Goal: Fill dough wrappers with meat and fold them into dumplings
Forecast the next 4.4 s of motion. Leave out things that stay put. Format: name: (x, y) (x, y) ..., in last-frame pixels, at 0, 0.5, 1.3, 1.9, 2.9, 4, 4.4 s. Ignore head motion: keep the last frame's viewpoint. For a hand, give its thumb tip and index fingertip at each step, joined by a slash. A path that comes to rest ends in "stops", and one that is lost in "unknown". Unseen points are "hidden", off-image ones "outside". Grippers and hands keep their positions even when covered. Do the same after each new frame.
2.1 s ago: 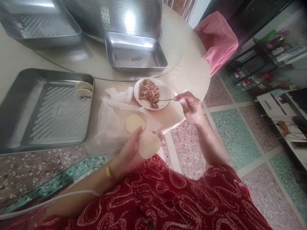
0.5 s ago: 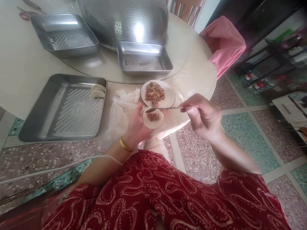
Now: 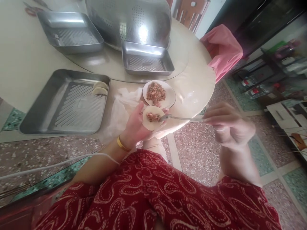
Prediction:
long metal spoon: (185, 118) (184, 117) (185, 112) (179, 113) (177, 110) (167, 98) (173, 99)
round dough wrapper: (153, 118) (156, 120) (154, 119) (149, 116) (152, 118) (155, 126) (155, 127)
left hand: (144, 102)/(162, 104) (148, 104)/(163, 106) (144, 103)/(160, 106) (137, 105)/(152, 100) (144, 107)/(156, 105) (148, 115)/(161, 116) (148, 115)/(160, 116)
right hand: (213, 130)/(205, 128) (215, 125)/(205, 123) (214, 116)/(207, 116) (206, 108)/(200, 110) (200, 105)/(195, 110) (173, 98)/(169, 101) (178, 102)/(175, 105)

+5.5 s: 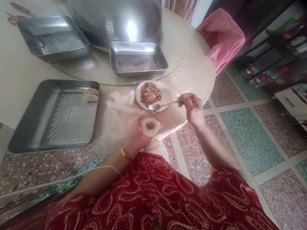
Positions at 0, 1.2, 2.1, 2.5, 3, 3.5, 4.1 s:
long metal spoon: (167, 104) (162, 154) (164, 152) (181, 111) (173, 106) (174, 103) (174, 103)
round dough wrapper: (151, 127) (147, 127) (148, 127) (148, 129) (153, 131) (161, 129) (164, 130)
left hand: (143, 116)/(155, 115) (136, 112)/(154, 112) (137, 112)/(154, 112) (139, 114)/(152, 114) (144, 115)/(161, 117) (152, 112)/(169, 113) (153, 110)/(177, 113)
right hand: (184, 95)/(179, 101) (197, 153)/(186, 150) (195, 144)/(186, 146) (207, 114)/(201, 112) (188, 104)/(183, 103) (195, 94)/(187, 93) (185, 132)/(168, 118)

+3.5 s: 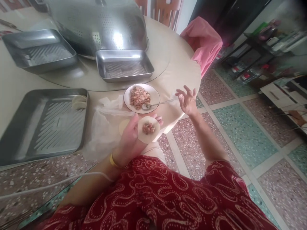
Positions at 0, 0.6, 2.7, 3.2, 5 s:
round dough wrapper: (149, 129) (150, 129) (143, 120) (141, 118) (142, 118)
left hand: (138, 114)/(156, 113) (138, 112)/(160, 112) (122, 104)/(142, 99) (119, 102)/(137, 99) (123, 102)/(140, 99)
right hand: (179, 93)/(174, 93) (167, 129)/(152, 117) (151, 136)/(143, 138) (152, 134)/(145, 135) (172, 112)/(162, 103)

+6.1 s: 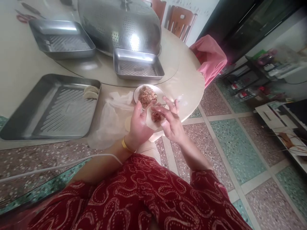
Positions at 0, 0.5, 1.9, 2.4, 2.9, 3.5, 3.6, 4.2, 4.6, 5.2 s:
round dough wrapper: (154, 118) (149, 118) (149, 110) (152, 113) (154, 116) (161, 123) (160, 124) (160, 129) (165, 131) (165, 131)
left hand: (142, 100)/(158, 99) (137, 99)/(155, 95) (125, 95)/(149, 87) (130, 95)/(153, 90) (138, 96)/(158, 99) (154, 103)/(169, 109) (157, 107)/(169, 109) (167, 124)/(169, 112) (169, 128)/(169, 113) (168, 125)/(169, 115)
right hand: (161, 124)/(151, 110) (151, 125)/(142, 113) (151, 142)/(146, 132) (149, 143)/(143, 135) (164, 134)/(164, 134) (160, 132)/(159, 132) (158, 134)/(156, 134) (158, 136)/(157, 138) (158, 135)/(157, 137) (160, 136)/(159, 138)

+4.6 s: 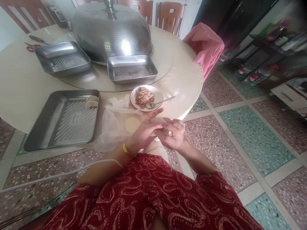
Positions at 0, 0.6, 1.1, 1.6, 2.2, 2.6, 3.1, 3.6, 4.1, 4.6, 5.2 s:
round dough wrapper: (161, 128) (160, 128) (157, 129) (156, 125) (150, 125) (147, 125) (146, 126) (144, 127) (144, 127) (143, 128) (140, 129)
left hand: (164, 124)/(164, 109) (162, 122)/(163, 111) (157, 122)/(158, 111) (153, 119)/(148, 104) (147, 124)/(148, 121) (141, 123)/(143, 121) (143, 126)/(144, 124) (138, 124)/(139, 125) (140, 127)/(141, 129) (138, 128)/(139, 125) (136, 128)/(137, 130)
right hand: (155, 132)/(154, 134) (156, 133)/(155, 135) (159, 129)/(156, 126) (155, 124)/(152, 122) (151, 125)/(149, 120) (152, 124)/(150, 122) (148, 125)/(147, 124) (147, 126)/(144, 126) (144, 129)/(144, 128) (146, 127)/(141, 127) (142, 127)/(139, 126)

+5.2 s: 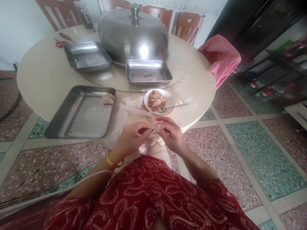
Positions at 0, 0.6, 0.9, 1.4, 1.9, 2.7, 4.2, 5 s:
round dough wrapper: (153, 131) (151, 130) (150, 131) (150, 131) (150, 132) (150, 131) (150, 133) (145, 130)
left hand: (150, 130)/(150, 131) (147, 130)/(146, 133) (145, 130)/(146, 133) (145, 132)/(148, 132) (147, 131)/(147, 130) (145, 130)/(145, 134) (146, 132)/(146, 135) (152, 134)/(152, 122)
right hand: (156, 129)/(153, 128) (154, 129)/(152, 130) (151, 133)/(149, 136) (151, 132)/(150, 132) (153, 130)/(153, 132) (153, 131)/(152, 130) (152, 132)/(147, 131) (148, 128)/(145, 122)

